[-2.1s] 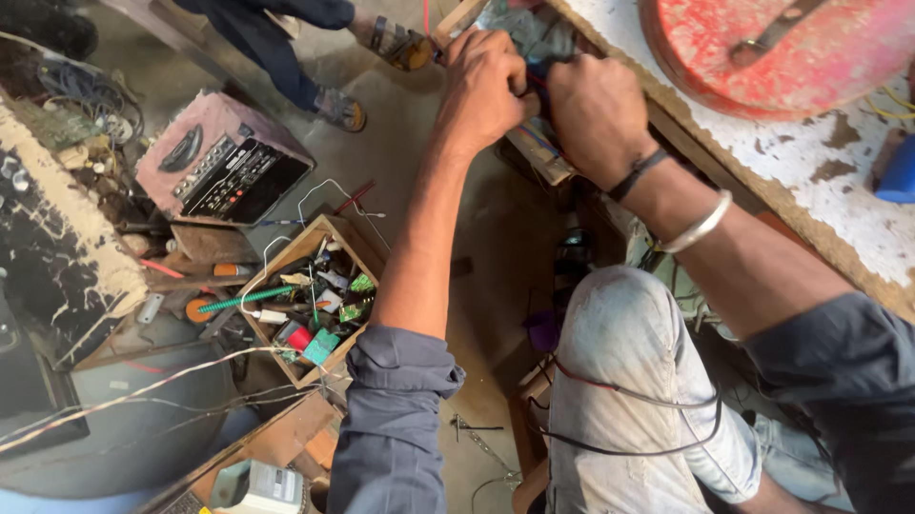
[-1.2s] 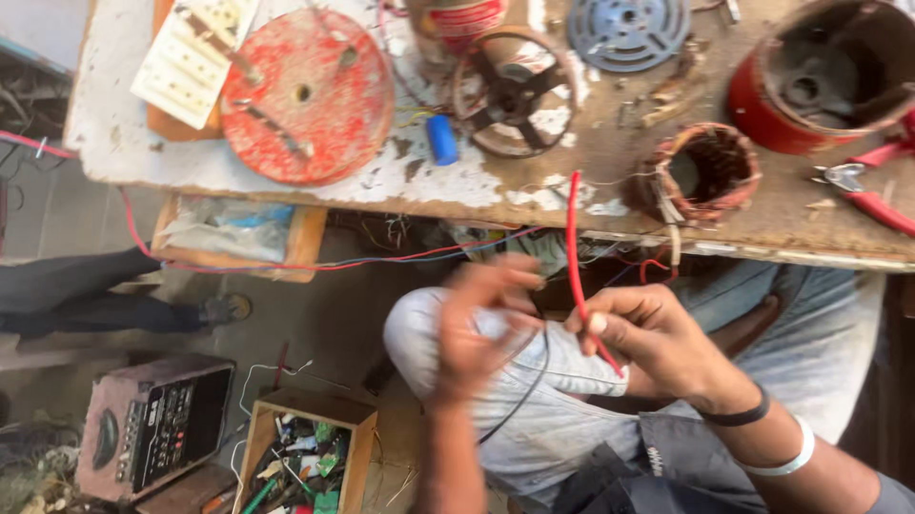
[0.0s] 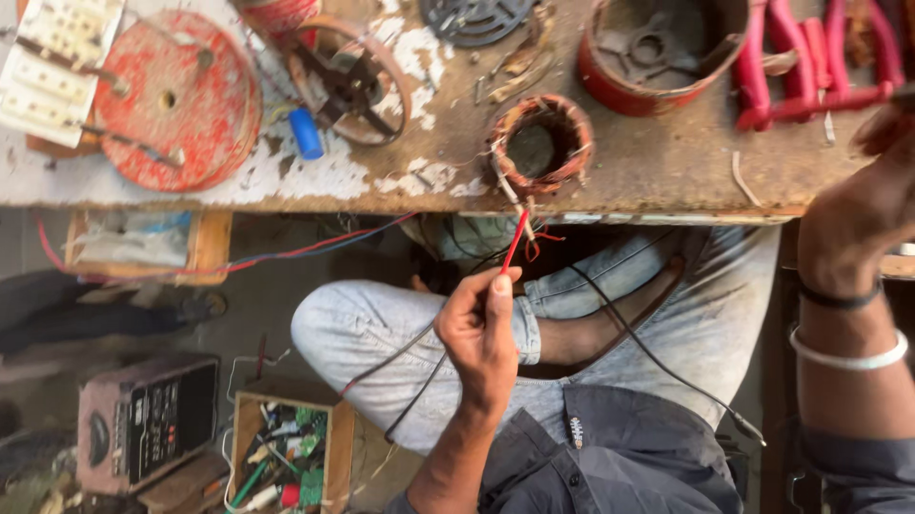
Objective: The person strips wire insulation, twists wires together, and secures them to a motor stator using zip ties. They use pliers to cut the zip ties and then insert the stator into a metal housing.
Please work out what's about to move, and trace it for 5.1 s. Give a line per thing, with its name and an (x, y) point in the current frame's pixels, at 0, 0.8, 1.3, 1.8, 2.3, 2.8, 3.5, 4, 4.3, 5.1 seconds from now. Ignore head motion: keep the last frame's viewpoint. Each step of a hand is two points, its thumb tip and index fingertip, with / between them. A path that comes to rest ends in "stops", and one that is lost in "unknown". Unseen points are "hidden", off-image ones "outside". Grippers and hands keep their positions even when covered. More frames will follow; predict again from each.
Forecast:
red insulation sleeve: (515, 243) (609, 261) (608, 296) (525, 277) (581, 327) (684, 268) (643, 258) (619, 286) (633, 273) (643, 251)
small red-handled wire cutters: (649, 193) (606, 297) (608, 326) (754, 92) (777, 33) hidden hidden hidden hidden hidden
left hand: (502, 281)/(511, 274) (580, 291)/(573, 282) (613, 296)/(608, 282) (545, 278)/(538, 263) (585, 327)/(584, 317) (264, 342)/(296, 321) (114, 255)/(75, 254) (140, 272)/(50, 203) (106, 253)/(39, 196) unknown
right hand: (899, 127)/(855, 124) (596, 310)/(575, 239) (584, 327)/(589, 304) (734, 87)/(807, 1) (613, 319)/(606, 310) (674, 257)/(669, 262) (635, 264)/(636, 267) (603, 285)/(606, 285) (620, 274)/(617, 272) (637, 256)/(631, 255)

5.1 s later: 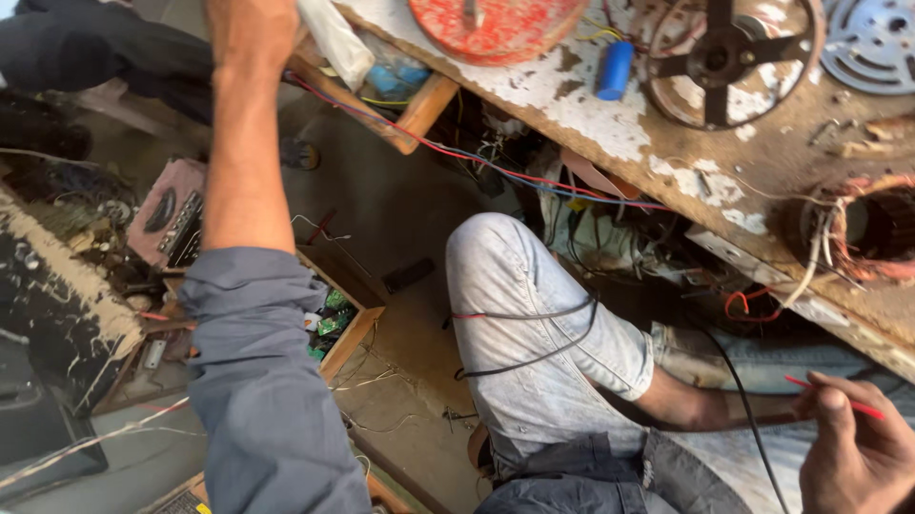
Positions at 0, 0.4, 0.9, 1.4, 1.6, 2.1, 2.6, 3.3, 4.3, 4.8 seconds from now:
red insulation sleeve: (836, 398) (845, 395) (673, 372) (721, 407) (736, 423) (740, 449) (878, 450) (902, 392) hidden hidden
plastic bag with blue-striped label: hidden hidden (626, 353) (654, 354) (665, 361) (679, 394) (689, 412) (677, 403) (562, 305) (386, 96)
right hand: (829, 399)/(815, 392) (835, 404)/(822, 391) (676, 391)/(632, 362) (672, 398)/(665, 394) (682, 390)/(697, 413) (694, 413)/(691, 398) (798, 410)/(791, 396) (870, 381)/(834, 385) unknown

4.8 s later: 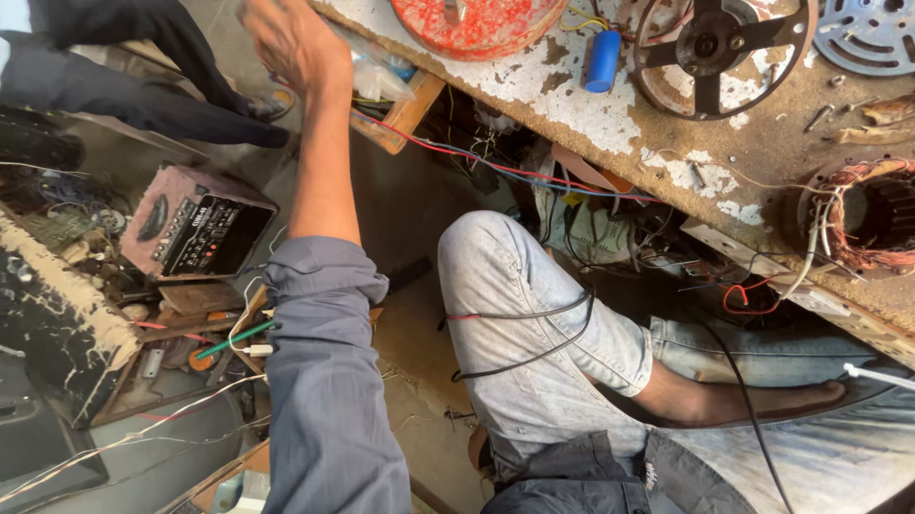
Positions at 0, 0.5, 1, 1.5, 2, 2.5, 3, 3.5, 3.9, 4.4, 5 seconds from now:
left hand: (324, 29)/outside outside/(305, 6) (665, 264)/(664, 252) (631, 289)/(636, 254) (640, 305)/(635, 286) (641, 337)/(634, 321) (628, 275)/(625, 271) (649, 199)/(647, 197) (655, 224)/(655, 223) (623, 281)/(623, 283) (628, 311)/(625, 318)

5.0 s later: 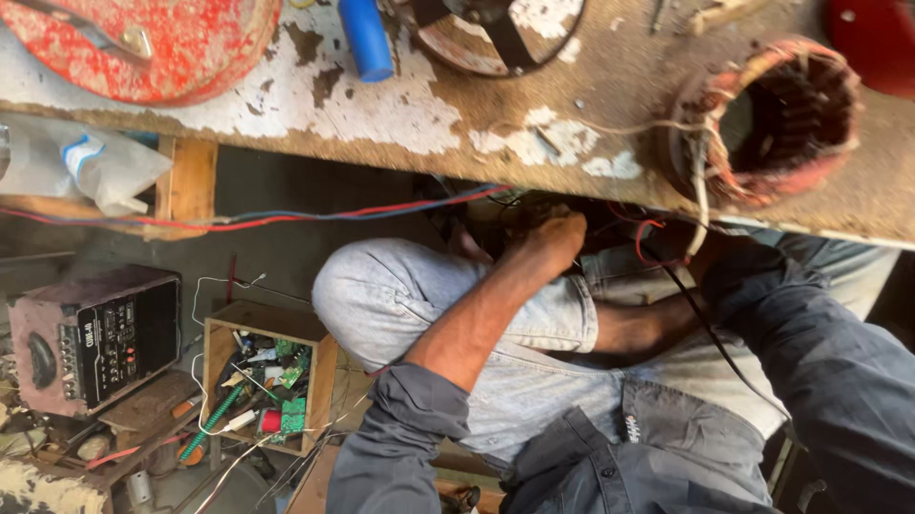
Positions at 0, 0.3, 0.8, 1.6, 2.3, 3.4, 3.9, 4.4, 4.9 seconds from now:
red insulation sleeve: hidden hidden hidden outside outside (693, 339) (733, 360) (801, 411) (815, 395)
left hand: (566, 219)/(566, 225) (578, 246)/(580, 248) (572, 228)/(575, 231) outside (767, 323)/(760, 303) (581, 310)/(570, 290) (721, 393)/(726, 378) (768, 372)/(770, 356) (791, 383)/(792, 367)
right hand: (569, 191)/(571, 183) (581, 218)/(581, 208) (582, 224)/(578, 213) outside outside (689, 357)/(679, 327) (737, 375)/(741, 356) (805, 437)/(809, 414) (808, 406)/(835, 393)

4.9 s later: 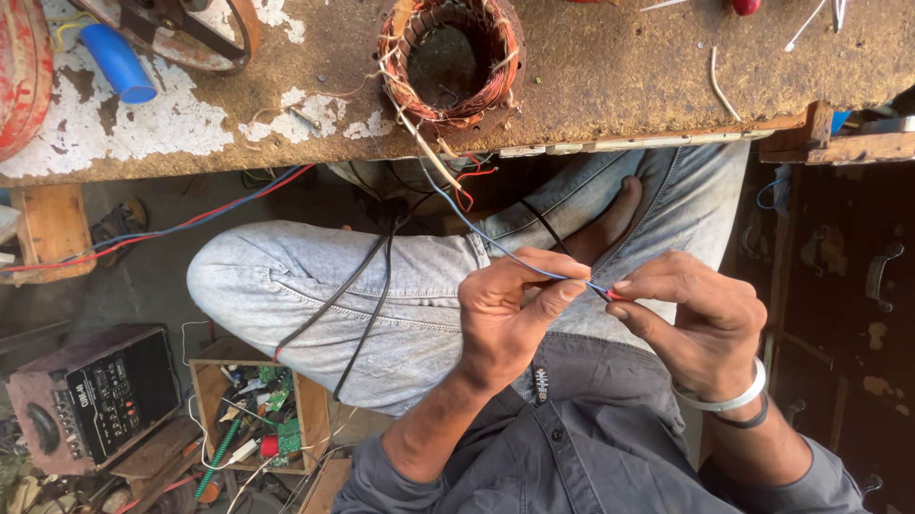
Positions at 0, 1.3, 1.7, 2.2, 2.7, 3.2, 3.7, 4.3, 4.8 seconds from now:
red insulation sleeve: (612, 294) (538, 280) (521, 282) (568, 276) (515, 210) (491, 166) (489, 161) (490, 128) (473, 146)
left hand: (576, 285)/(577, 272) (527, 264)/(556, 226) (506, 242)/(548, 228) (557, 291)/(574, 283) (493, 209)/(527, 209) (463, 165)/(498, 141) (488, 187)/(506, 156) (514, 152)/(533, 134) (475, 177)/(527, 140)
right hand: (610, 306)/(624, 288) (570, 252)/(583, 240) (556, 323)/(552, 279) (607, 338)/(606, 349) (638, 350)/(629, 360) (662, 352)/(640, 357) (718, 327)/(680, 349) (834, 233)/(773, 263) (694, 189)/(731, 90)

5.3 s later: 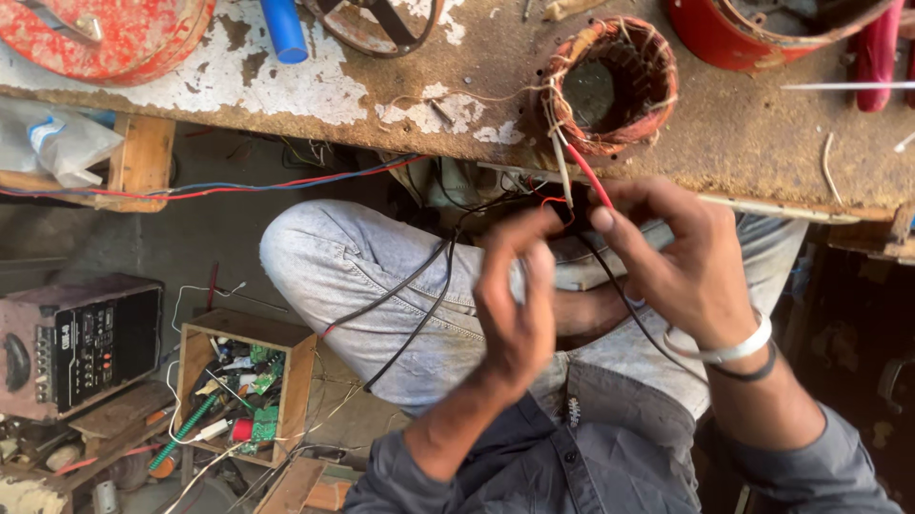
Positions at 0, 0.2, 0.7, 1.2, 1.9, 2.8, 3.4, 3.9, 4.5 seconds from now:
red insulation sleeve: (589, 174) (581, 168) (604, 159) (624, 159) (622, 135) (646, 129) (662, 126) (650, 132) (651, 133)
white zip tie: (855, 86) (855, 86) (855, 86) (855, 86) (855, 86) (855, 86) (878, 99) (703, 245) (609, 264)
copper-wound motor stator with leads: (609, 86) (609, 86) (609, 86) (612, 91) (613, 83) (624, 82) (627, 88) (616, 96) (618, 95)
left hand: (545, 249)/(552, 217) (574, 214)/(581, 184) (577, 198)/(600, 176) (590, 171)/(599, 181) (621, 157)/(599, 123) (618, 162)/(623, 138) (624, 158)/(630, 133) (603, 202)/(616, 136) (605, 186)/(623, 137)
right hand: (597, 218)/(603, 197) (587, 202)/(598, 169) (613, 231)/(601, 182) (646, 197)/(652, 153) (647, 160)/(641, 122) (657, 167)/(643, 139) (897, 125)/outside (730, 264)/(725, 254) (615, 269)/(610, 278)

